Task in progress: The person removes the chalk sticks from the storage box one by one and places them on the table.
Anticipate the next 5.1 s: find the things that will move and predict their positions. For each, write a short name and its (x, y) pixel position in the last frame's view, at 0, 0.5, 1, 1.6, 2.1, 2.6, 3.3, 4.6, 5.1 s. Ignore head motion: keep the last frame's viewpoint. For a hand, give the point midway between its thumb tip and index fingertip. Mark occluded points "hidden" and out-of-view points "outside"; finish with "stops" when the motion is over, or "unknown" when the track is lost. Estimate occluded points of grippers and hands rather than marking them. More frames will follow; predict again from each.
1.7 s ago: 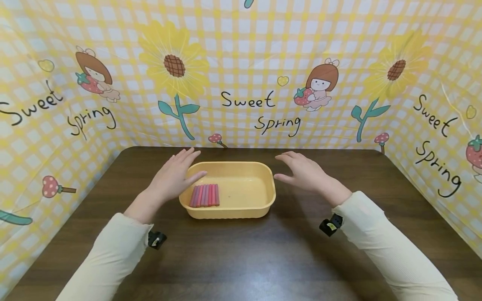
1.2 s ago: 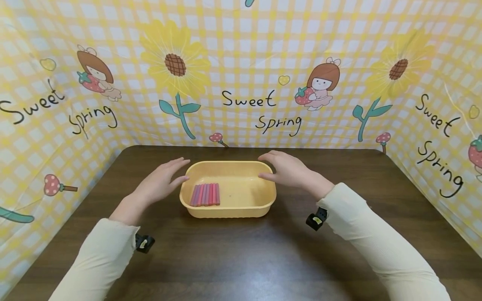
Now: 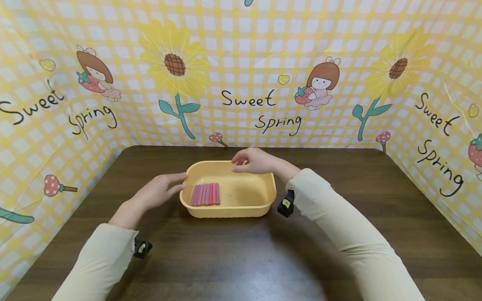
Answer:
dusty pink chalk stick: (218, 194) (218, 194) (218, 194) (218, 194) (218, 194) (218, 194) (218, 195) (222, 188) (222, 182)
right hand: (224, 167) (218, 166) (216, 170) (214, 178) (213, 181) (213, 187) (212, 189) (216, 183) (215, 177)

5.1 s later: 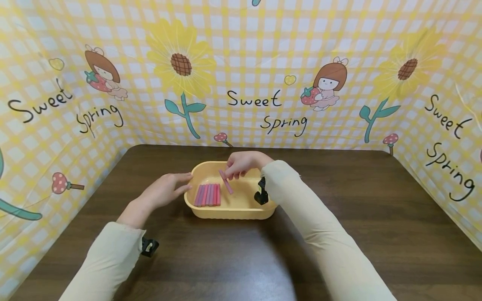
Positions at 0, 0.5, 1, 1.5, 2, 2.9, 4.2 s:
dusty pink chalk stick: (227, 182) (230, 180) (240, 175) (253, 175) (265, 175) (288, 178) (297, 185)
right hand: (220, 177) (223, 174) (232, 170) (245, 170) (258, 172) (281, 176) (291, 183)

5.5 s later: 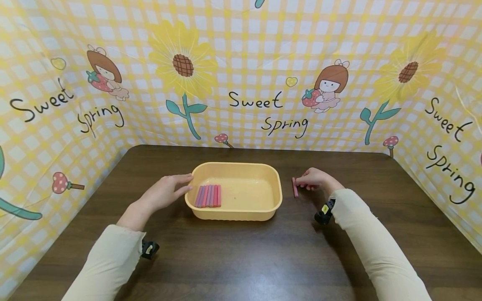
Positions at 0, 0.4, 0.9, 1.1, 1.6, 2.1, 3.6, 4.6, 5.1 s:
right hand: (290, 184) (290, 184) (287, 178) (285, 173) (277, 166) (266, 163) (233, 172) (221, 178) (218, 182)

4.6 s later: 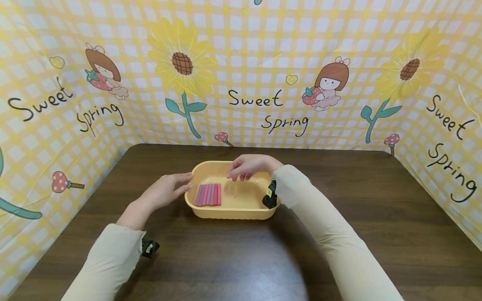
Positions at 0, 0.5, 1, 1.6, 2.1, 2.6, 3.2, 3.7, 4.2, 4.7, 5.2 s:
bright pink chalk stick: (219, 195) (219, 195) (219, 195) (219, 195) (223, 195) (224, 194) (226, 188) (228, 181) (233, 178) (240, 175) (249, 175)
right hand: (221, 177) (217, 181) (216, 188) (215, 189) (215, 189) (216, 188) (219, 181) (221, 175) (225, 171) (232, 169) (240, 168)

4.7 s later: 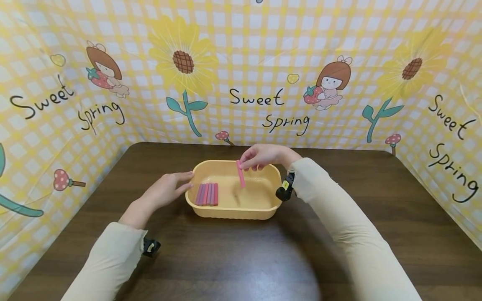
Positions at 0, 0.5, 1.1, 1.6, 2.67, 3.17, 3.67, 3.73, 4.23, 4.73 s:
bright pink chalk stick: (241, 174) (249, 174) (259, 173) (267, 174) (286, 177) (297, 179) (303, 182) stops
right hand: (233, 168) (241, 168) (251, 167) (259, 168) (278, 171) (289, 174) (295, 177) stops

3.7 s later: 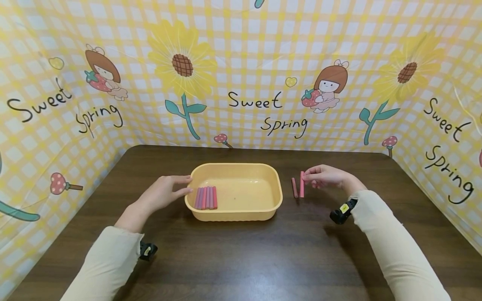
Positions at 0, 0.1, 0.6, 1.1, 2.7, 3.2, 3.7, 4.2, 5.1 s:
right hand: (294, 179) (294, 180) (294, 181) (293, 181) (276, 173) (263, 172) (248, 174) (234, 175) (221, 177)

